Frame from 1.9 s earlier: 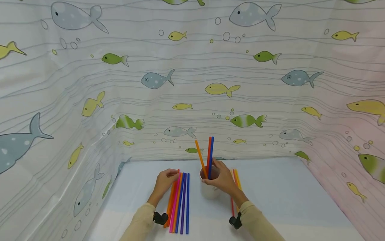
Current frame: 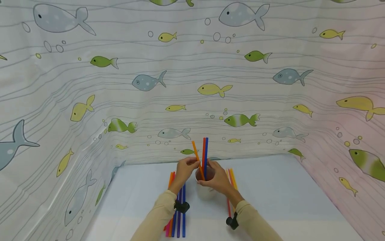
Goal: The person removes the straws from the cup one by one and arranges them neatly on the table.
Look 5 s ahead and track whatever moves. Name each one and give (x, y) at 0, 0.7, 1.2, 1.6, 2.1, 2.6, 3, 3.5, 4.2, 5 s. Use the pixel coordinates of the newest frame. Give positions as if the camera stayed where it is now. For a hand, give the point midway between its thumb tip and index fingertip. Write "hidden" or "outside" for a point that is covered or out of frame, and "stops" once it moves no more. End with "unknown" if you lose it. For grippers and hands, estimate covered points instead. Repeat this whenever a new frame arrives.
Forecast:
orange straw: (199, 162) (197, 159) (189, 150) (176, 150) (167, 172) (160, 187) (158, 195) (161, 199) (160, 200) (163, 203)
left hand: (195, 161) (194, 154) (184, 142) (173, 142) (163, 159) (157, 173) (158, 180) (161, 185) (160, 186) (160, 182)

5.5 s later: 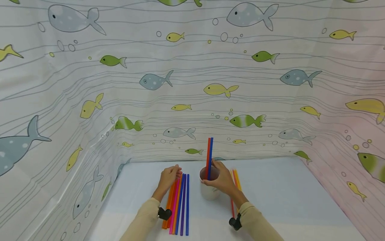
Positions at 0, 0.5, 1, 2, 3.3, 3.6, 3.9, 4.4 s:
red straw: (208, 159) (208, 159) (208, 159) (207, 158) (204, 159) (203, 158) (201, 155) (193, 149)
left hand: (176, 168) (193, 162) (197, 159) (203, 159) (201, 160) (200, 158) (197, 153) (188, 142)

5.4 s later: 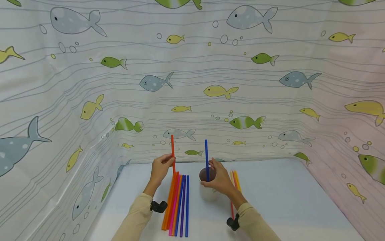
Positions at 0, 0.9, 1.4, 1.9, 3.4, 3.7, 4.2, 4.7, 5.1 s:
red straw: (174, 166) (161, 187) (162, 193) (164, 196) (169, 183) stops
left hand: (170, 157) (160, 178) (161, 185) (164, 188) (180, 170) (192, 165) (200, 162) (204, 161) (203, 160)

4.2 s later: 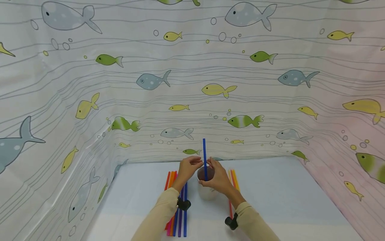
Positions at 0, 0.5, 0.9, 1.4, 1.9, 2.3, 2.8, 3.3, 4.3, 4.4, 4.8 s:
blue straw: (205, 159) (205, 160) (204, 159) (203, 156) (194, 152) (184, 145) (169, 151) (156, 174) (158, 196) stops
left hand: (198, 161) (202, 161) (201, 160) (200, 154) (190, 148) (180, 141) (165, 148) (153, 164) (155, 186) stops

